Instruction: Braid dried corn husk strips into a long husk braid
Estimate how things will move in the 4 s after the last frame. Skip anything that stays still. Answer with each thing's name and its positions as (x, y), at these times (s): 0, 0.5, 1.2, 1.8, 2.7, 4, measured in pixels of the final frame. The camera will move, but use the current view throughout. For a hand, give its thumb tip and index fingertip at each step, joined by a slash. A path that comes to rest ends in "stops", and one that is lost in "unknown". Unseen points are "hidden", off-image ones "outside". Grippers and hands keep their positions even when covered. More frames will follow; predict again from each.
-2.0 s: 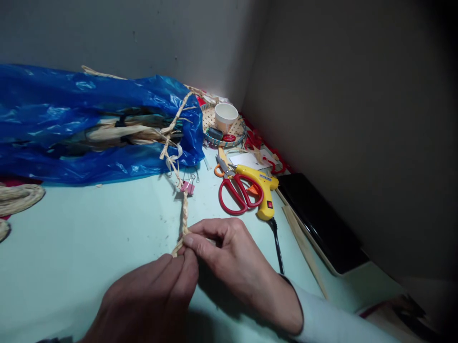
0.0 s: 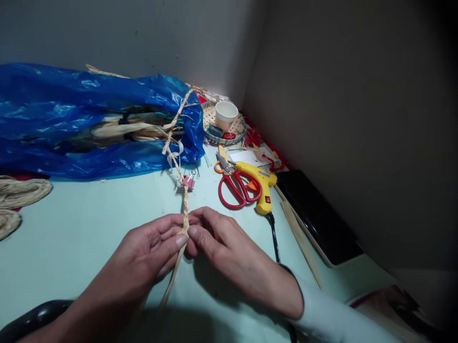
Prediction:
left hand: (199, 240)/(195, 221) (188, 236)/(184, 242) (186, 232)/(185, 245) (184, 239)/(178, 255) (189, 231)/(187, 234) (186, 241)/(189, 241)
right hand: (189, 225)/(184, 233) (191, 232)/(191, 247) (191, 231)/(191, 245) (193, 233)/(192, 247) (189, 228)/(182, 240) (166, 286)/(171, 277)

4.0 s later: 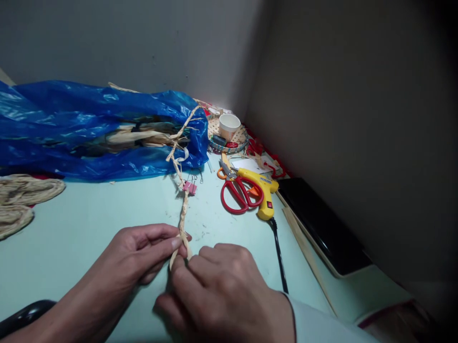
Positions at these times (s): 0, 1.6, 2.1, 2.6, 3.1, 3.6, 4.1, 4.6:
left hand: (189, 241)/(190, 242) (189, 295)/(195, 301) (204, 236)/(198, 250) unknown
right hand: (167, 282)/(172, 276) (185, 236)/(177, 259) (192, 240)/(179, 265) (191, 272)/(180, 284) (185, 253)/(189, 276) (186, 240)/(177, 245) (199, 232)/(188, 232) (196, 225)/(196, 233)

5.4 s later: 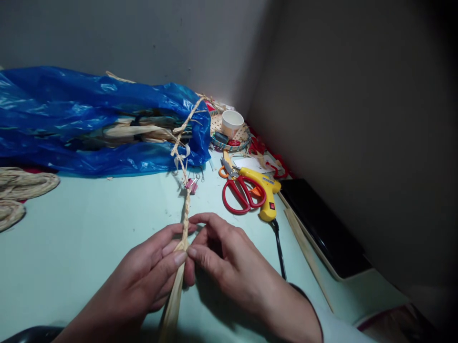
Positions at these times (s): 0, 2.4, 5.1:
dried corn husk strip: (307, 254) (307, 254) (270, 245)
right hand: (190, 246)/(184, 227) (178, 250)/(197, 247) (268, 239)/(260, 240)

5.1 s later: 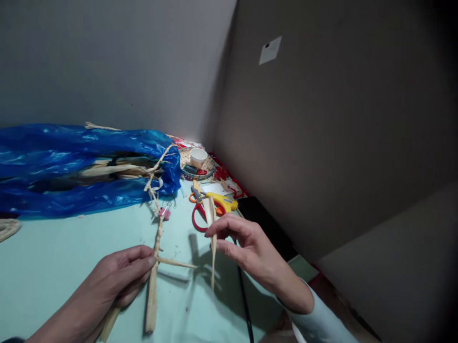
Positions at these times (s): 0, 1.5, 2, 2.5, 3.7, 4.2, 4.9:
dried corn husk strip: (213, 240) (172, 262) (173, 262) (168, 265) hidden hidden hidden
left hand: (165, 257)/(158, 269) (165, 261)/(165, 258) (166, 255)/(166, 263) (164, 251)/(158, 274) (163, 259)/(160, 251) (147, 281)/(149, 291) (158, 273)/(156, 285)
right hand: (214, 238)/(209, 240) (179, 266)/(180, 278) (181, 267)/(182, 280) (180, 269)/(177, 283) (158, 259)/(160, 284) (164, 260)/(177, 281) (161, 260)/(159, 288)

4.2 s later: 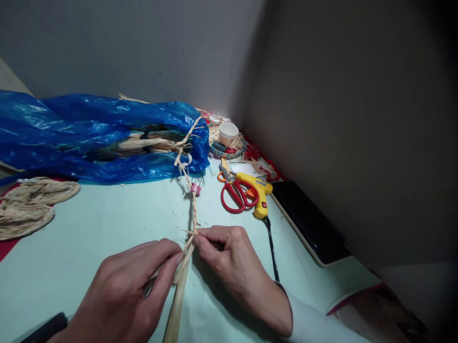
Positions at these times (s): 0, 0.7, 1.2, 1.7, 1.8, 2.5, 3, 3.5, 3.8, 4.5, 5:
corn husk braid: (195, 215) (197, 215) (194, 220) (193, 219) (190, 221) (187, 220) (188, 220) (192, 220) (189, 221) (194, 218) (192, 223)
left hand: (182, 255)/(184, 264) (193, 249)/(191, 260) (198, 241)/(192, 241) (201, 242)/(193, 251) (199, 242)/(191, 252) (193, 241)/(184, 248) (188, 241)/(187, 241) (186, 243)/(180, 268) (183, 274)/(202, 263) (205, 238)/(201, 256) (193, 247)/(188, 271)
right hand: (197, 237)/(211, 260) (196, 238)/(195, 265) (198, 244)/(186, 269) (203, 252)/(197, 266) (206, 253)/(200, 266) (193, 263)/(188, 256) (186, 245)/(189, 269) (190, 250)/(194, 264) (192, 245)/(184, 271) (191, 243)/(185, 268) (203, 268)/(204, 288)

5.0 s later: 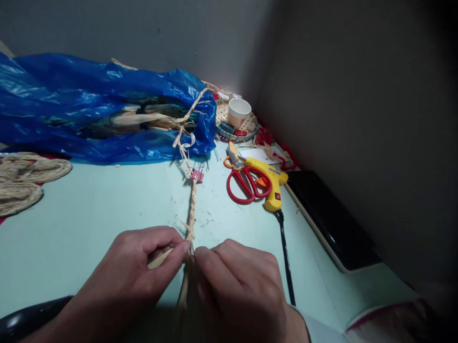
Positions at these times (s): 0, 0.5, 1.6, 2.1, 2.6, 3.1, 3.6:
left hand: (192, 241)/(185, 268) (192, 248)/(184, 270) (187, 255)/(168, 286) (171, 288)/(188, 275) (204, 314)/(195, 275) (204, 258)/(206, 252) (196, 251)/(192, 260)
right hand: (202, 266)/(203, 289) (179, 280)/(173, 290) (185, 243)/(188, 259) (191, 250)/(192, 266) (185, 251)/(186, 259) (193, 251)/(191, 261) (195, 251)/(192, 263)

